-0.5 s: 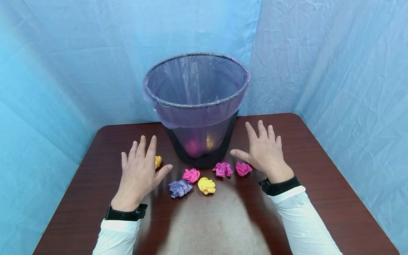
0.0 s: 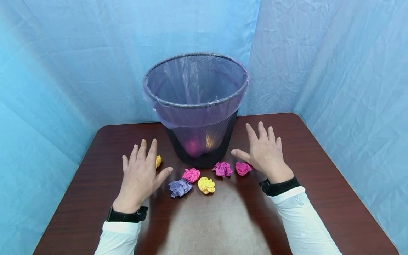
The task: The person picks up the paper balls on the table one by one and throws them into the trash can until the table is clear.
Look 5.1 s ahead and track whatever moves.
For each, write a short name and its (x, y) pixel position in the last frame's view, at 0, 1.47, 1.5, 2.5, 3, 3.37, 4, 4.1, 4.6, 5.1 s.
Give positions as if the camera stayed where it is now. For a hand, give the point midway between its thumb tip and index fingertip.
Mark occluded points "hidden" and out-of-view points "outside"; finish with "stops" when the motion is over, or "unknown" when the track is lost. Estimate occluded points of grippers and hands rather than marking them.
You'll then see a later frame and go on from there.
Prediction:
left hand: (165, 154) (168, 162) (168, 163) (170, 167) unknown

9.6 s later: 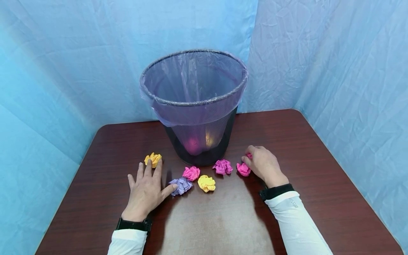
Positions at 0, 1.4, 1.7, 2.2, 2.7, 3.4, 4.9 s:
pink paper ball: (249, 156) (249, 148) (249, 145) (249, 141) (249, 137) (251, 127) (259, 95)
left hand: (169, 171) (169, 167) (169, 162) (169, 156) unknown
right hand: (246, 157) (247, 149) (247, 145) (247, 141) (247, 137) (249, 127) (257, 94)

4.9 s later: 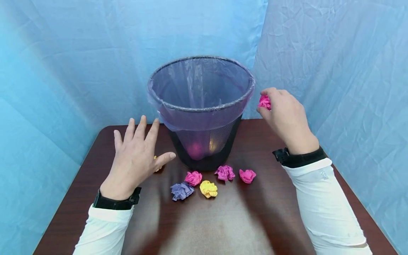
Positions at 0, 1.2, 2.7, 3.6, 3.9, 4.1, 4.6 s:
pink paper ball: (265, 102) (258, 73) (237, 79) (236, 80) (238, 83) (214, 148) (214, 148)
right hand: (262, 101) (253, 72) (231, 78) stops

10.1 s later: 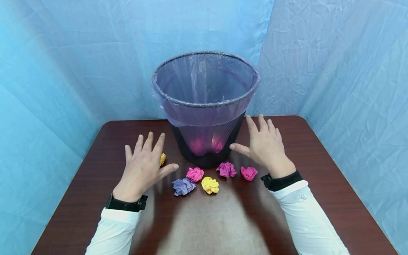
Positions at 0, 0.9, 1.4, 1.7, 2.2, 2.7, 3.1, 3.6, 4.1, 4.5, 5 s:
right hand: (241, 131) (242, 136) (243, 139) stops

